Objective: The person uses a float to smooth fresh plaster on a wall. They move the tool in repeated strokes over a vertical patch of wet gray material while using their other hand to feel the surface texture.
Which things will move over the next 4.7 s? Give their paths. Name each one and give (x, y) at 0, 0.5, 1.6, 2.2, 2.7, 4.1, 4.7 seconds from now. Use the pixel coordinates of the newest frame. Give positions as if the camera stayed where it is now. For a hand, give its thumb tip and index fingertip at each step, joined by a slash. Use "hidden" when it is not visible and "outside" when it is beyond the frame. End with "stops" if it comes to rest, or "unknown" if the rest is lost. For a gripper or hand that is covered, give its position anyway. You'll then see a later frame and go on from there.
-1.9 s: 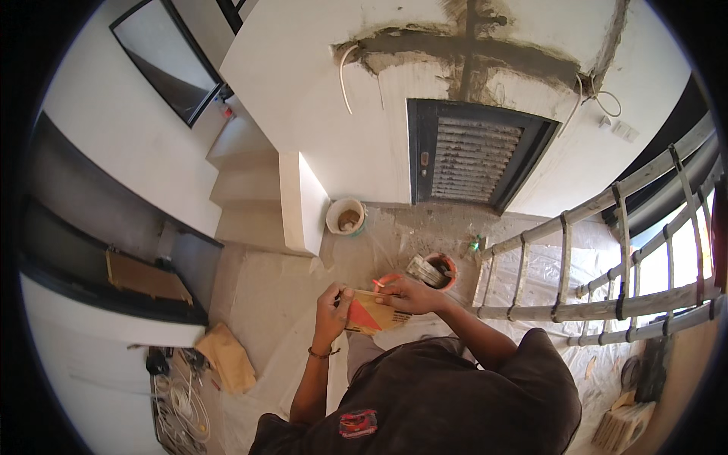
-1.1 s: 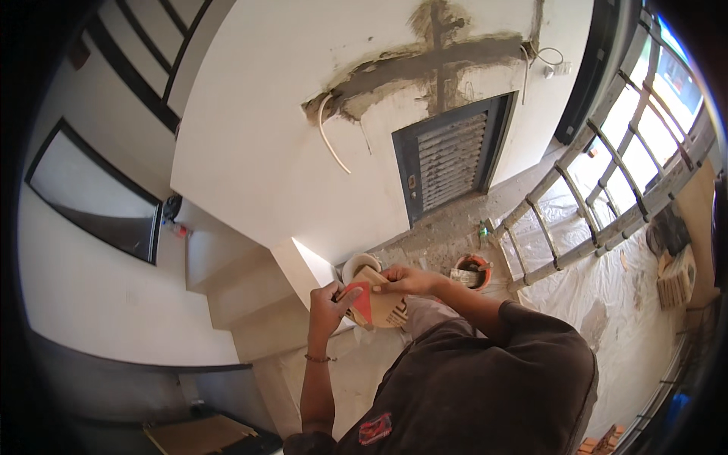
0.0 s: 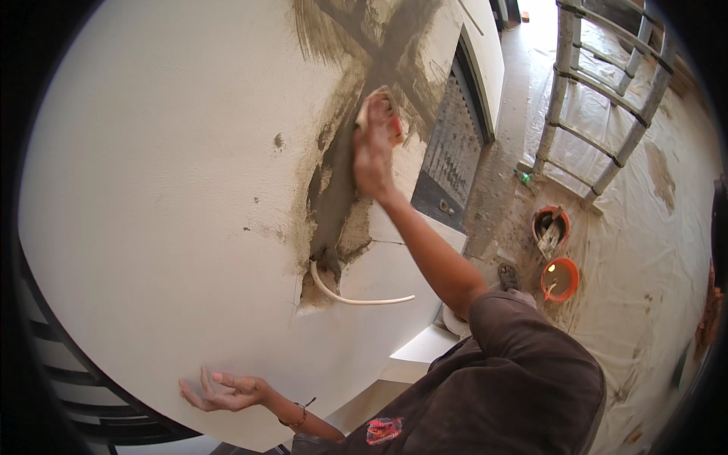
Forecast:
folded brown paper pad with red print: (381, 117) (388, 146) (420, 88) (368, 117) (398, 44) (387, 21) (350, 29)
left hand: (213, 375)/(201, 369) (210, 378)/(204, 372) (199, 359)/(177, 371) (199, 370)/(177, 376) (200, 370)/(178, 372) (206, 378)/(182, 376) (208, 381)/(184, 377)
right hand: (358, 132)/(376, 100) (367, 159)/(380, 127) (385, 101)/(401, 74) (354, 132)/(353, 92) (368, 68)/(381, 29) (349, 54)/(352, 22) (332, 42)/(326, 4)

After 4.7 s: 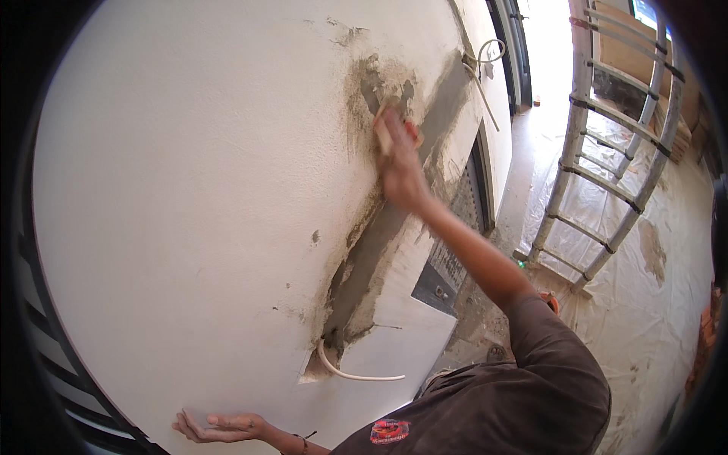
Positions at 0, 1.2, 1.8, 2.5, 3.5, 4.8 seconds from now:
folded brown paper pad with red print: (395, 132) (410, 102) (424, 119) (423, 121) (402, 169) (444, 199)
right hand: (377, 140)/(379, 102) (388, 138)/(391, 107) (395, 135)/(407, 100) (411, 131)/(413, 103) (399, 174)/(394, 142) (428, 209)/(429, 186)

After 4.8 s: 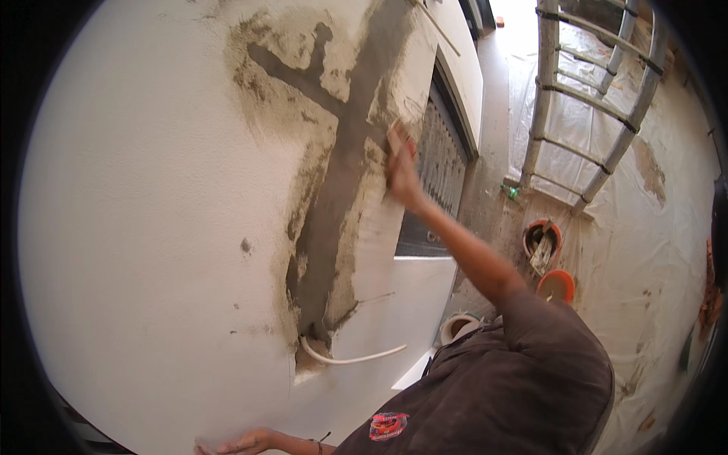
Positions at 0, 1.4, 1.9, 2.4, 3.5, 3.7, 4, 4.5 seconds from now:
folded brown paper pad with red print: (403, 144) (400, 188) (347, 180) (365, 235) (321, 266) (356, 248) (344, 264) (318, 236)
left hand: (218, 453)/(199, 439) outside/(207, 441) outside/(209, 439) outside/(217, 434) outside/(217, 431) stops
right hand: (387, 160)/(383, 133) (375, 198)/(374, 170) (341, 227)/(339, 191) (355, 251)/(351, 221) (314, 310)/(318, 251) (327, 298)/(341, 239) (320, 303)/(330, 241) (302, 288)/(314, 228)

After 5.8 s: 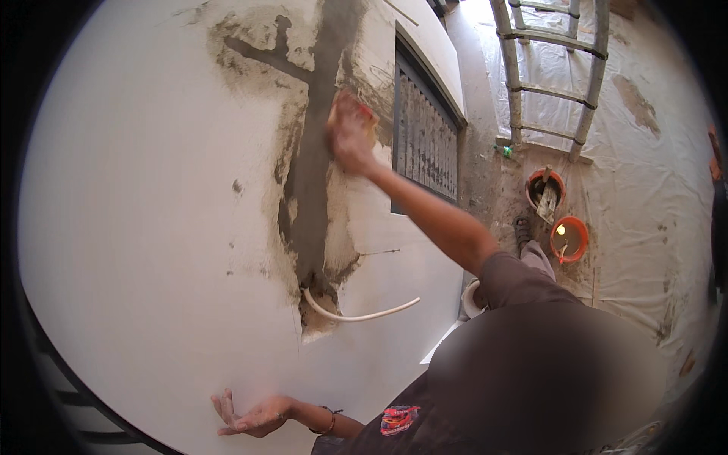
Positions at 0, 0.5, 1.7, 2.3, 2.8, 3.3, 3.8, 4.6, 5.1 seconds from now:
folded brown paper pad with red print: (354, 117) (379, 119) (380, 140) (383, 88) (382, 144) (397, 130) (392, 164) (393, 140) (396, 132)
left hand: (237, 425)/(219, 392) (201, 355)/(192, 320) (192, 344)/(187, 315) (188, 335)/(188, 307) (185, 333)/(188, 308) (185, 336)/(185, 310) (205, 348)/(187, 312) (191, 342)/(186, 309) (191, 340)/(190, 312)
right hand: (340, 126)/(351, 100) (351, 137)/(361, 106) (362, 149)/(382, 120) (361, 94)/(374, 79) (356, 160)/(375, 128) (373, 155)/(389, 132) (378, 170)/(384, 147) (384, 147)/(386, 122) (385, 147)/(386, 123)

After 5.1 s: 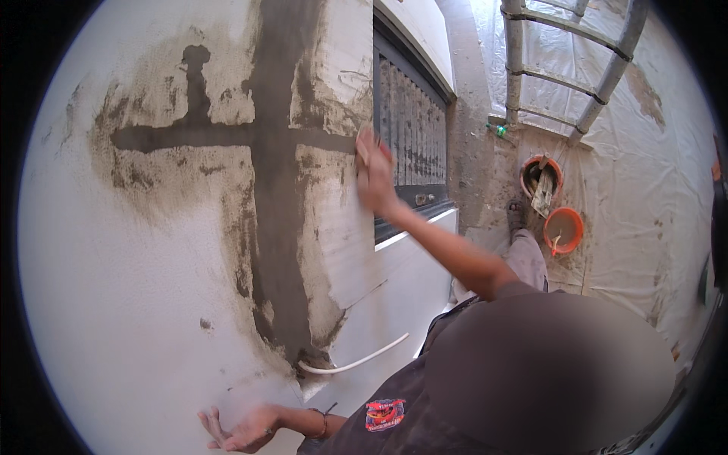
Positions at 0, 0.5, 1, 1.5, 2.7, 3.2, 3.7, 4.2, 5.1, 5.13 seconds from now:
folded brown paper pad with red print: (374, 154) (372, 159) (343, 80) (295, 137) (328, 21) (299, 83) outside (292, 33) outside outside
left hand: (223, 449)/(206, 413) (223, 444)/(205, 408) (222, 438)/(209, 405) (226, 440)/(213, 406) (224, 433)/(205, 405) (166, 382)/(139, 380) (161, 373)/(130, 368) (167, 382)/(136, 375) stops
right hand: (362, 173)/(361, 143) (366, 170)/(364, 142) (323, 101)/(327, 69) (289, 144)/(276, 101) (306, 56)/(297, 33) (286, 105)/(272, 67) (279, 21)/outside (273, 56)/(275, 12) outside (279, 11)/outside

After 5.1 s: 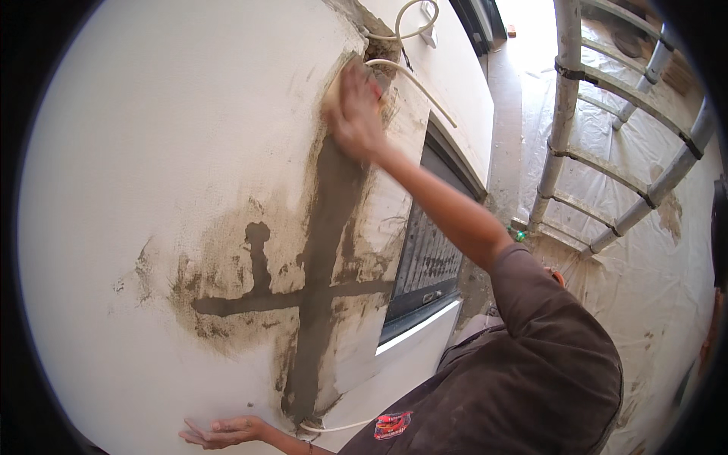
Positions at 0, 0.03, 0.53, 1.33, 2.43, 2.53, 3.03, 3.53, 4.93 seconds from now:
folded brown paper pad with red print: (355, 93) (350, 116) (376, 80) hidden (350, 223) (380, 212) (345, 162) (346, 259) (334, 337)
left hand: (211, 428)/(184, 419) (212, 429)/(185, 421) (215, 428)/(186, 418) (218, 432)/(185, 420) (216, 433)/(184, 419) (216, 435)/(184, 421) (215, 433)/(185, 421) (221, 439)/(188, 418) outside
right hand: (337, 117)/(358, 80) (336, 144)/(354, 97) (340, 100)/(365, 64) unknown

